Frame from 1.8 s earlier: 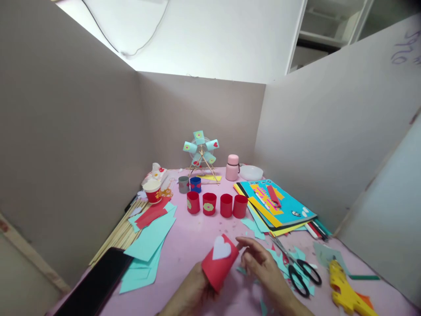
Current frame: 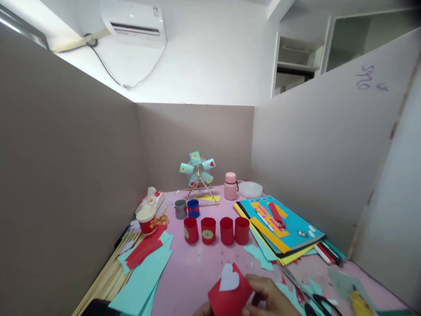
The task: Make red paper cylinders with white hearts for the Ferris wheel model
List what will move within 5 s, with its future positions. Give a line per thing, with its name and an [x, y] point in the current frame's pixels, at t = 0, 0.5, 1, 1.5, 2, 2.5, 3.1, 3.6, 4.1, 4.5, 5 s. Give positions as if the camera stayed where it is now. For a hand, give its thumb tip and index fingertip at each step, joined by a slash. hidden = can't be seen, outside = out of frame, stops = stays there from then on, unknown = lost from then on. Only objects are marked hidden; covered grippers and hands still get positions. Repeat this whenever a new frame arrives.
red paper strip with white heart: [230, 292] [229, 308] [243, 312] outside [246, 310] outside [232, 313] [233, 309] [229, 306] [225, 301] [235, 311]
right hand: [241, 313]/[233, 296] [247, 275]/[238, 274] [248, 308]/[238, 300] [247, 310]/[237, 297] [250, 299]/[244, 297] [246, 309]/[241, 306] [240, 305]/outside [242, 300]/[230, 312] [238, 293]/outside [240, 284]/[244, 309] [242, 281]/[248, 299]

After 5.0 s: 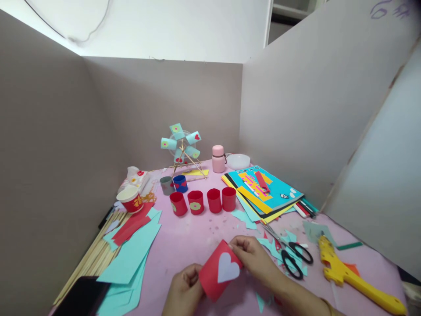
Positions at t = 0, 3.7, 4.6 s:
red paper strip with white heart: [219, 269] hidden [198, 251]
right hand: [225, 246]/[231, 258] [251, 213]/[249, 220] [266, 268]/[249, 255]

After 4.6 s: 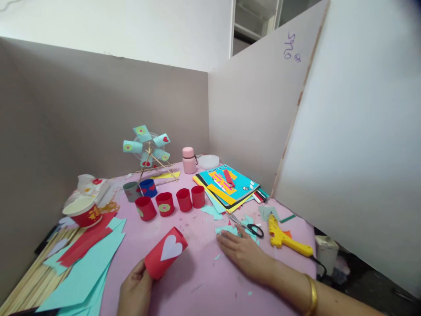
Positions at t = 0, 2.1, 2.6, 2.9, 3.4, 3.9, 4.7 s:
red paper strip with white heart: [166, 253] [185, 265] [195, 268] [185, 281] [192, 298] [194, 298] [195, 272]
small mint paper scraps: [233, 233] [241, 238] stops
left hand: [161, 259]/[162, 251] [195, 272]/[187, 288] [201, 294]/[202, 285] [156, 260]/[162, 247] [167, 273]/[170, 255] [182, 284]/[178, 301] [182, 277]/[190, 270]
right hand: [229, 253]/[215, 246] [206, 235]/[201, 242] [201, 251]/[205, 261] [200, 262]/[208, 272] [194, 283]/[205, 288] [201, 279]/[205, 286] [183, 277]/[183, 301]

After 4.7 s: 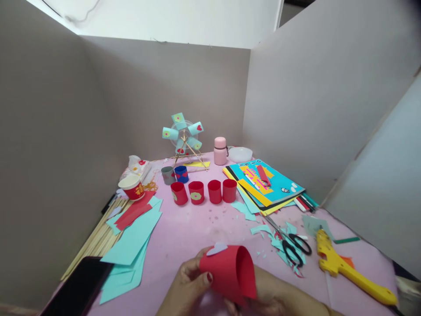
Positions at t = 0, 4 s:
red paper strip with white heart: [228, 271] [215, 241]
left hand: [217, 275]/[223, 267] [206, 265]/[215, 250]

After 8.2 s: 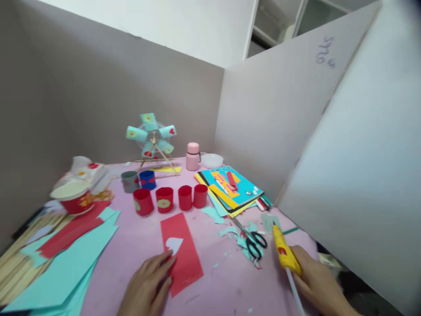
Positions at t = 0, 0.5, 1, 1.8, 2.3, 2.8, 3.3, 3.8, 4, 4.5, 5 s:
red paper strip with white heart: [182, 252] [182, 252] [182, 252] [175, 267] [183, 270] [186, 266] [185, 280] [168, 273] [163, 274] [163, 275] [161, 281]
yellow hot glue gun: [285, 252] [281, 242] [282, 251] stops
left hand: [171, 275]/[178, 257] [170, 276]/[177, 256] [169, 275]/[178, 258] [158, 266]/[162, 246] [175, 288]/[177, 298] [174, 303]/[187, 287] outside/[190, 302] [157, 267]/[159, 252] [154, 264]/[156, 252] [153, 263]/[156, 256] [155, 265]/[156, 259]
right hand: [289, 266]/[284, 260] [286, 253]/[283, 242] [222, 247]/[216, 240] [181, 240]/[181, 249] [196, 239]/[200, 250] [205, 237]/[203, 219] [205, 251]/[191, 245] [184, 264]/[189, 261] [187, 271]/[179, 276] [183, 278]/[176, 279] [177, 300]/[171, 314]

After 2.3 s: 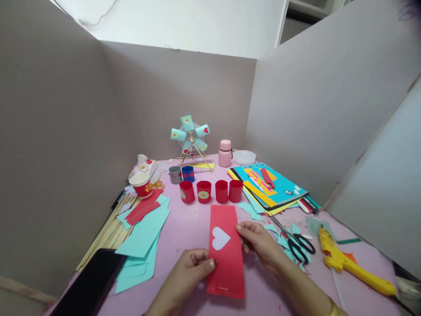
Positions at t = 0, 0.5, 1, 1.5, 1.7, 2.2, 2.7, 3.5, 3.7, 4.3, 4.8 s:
red paper strip with white heart: [226, 250] [230, 246] [229, 258] [214, 249] [210, 249] [210, 250] [209, 254] [212, 242] stops
left hand: [222, 262]/[223, 272] [223, 273]/[231, 264] [228, 291]/[236, 276] [206, 242]/[205, 231] [203, 239]/[203, 231] [202, 239]/[203, 234] [203, 240]/[204, 236] [207, 240]/[209, 233] stops
right hand: [235, 226]/[239, 237] [244, 226]/[242, 208] [244, 238]/[231, 231] [227, 245]/[231, 244] [230, 251]/[223, 254] [227, 256]/[221, 256] [223, 273]/[218, 283] [224, 251]/[236, 259] [223, 250]/[236, 257] stops

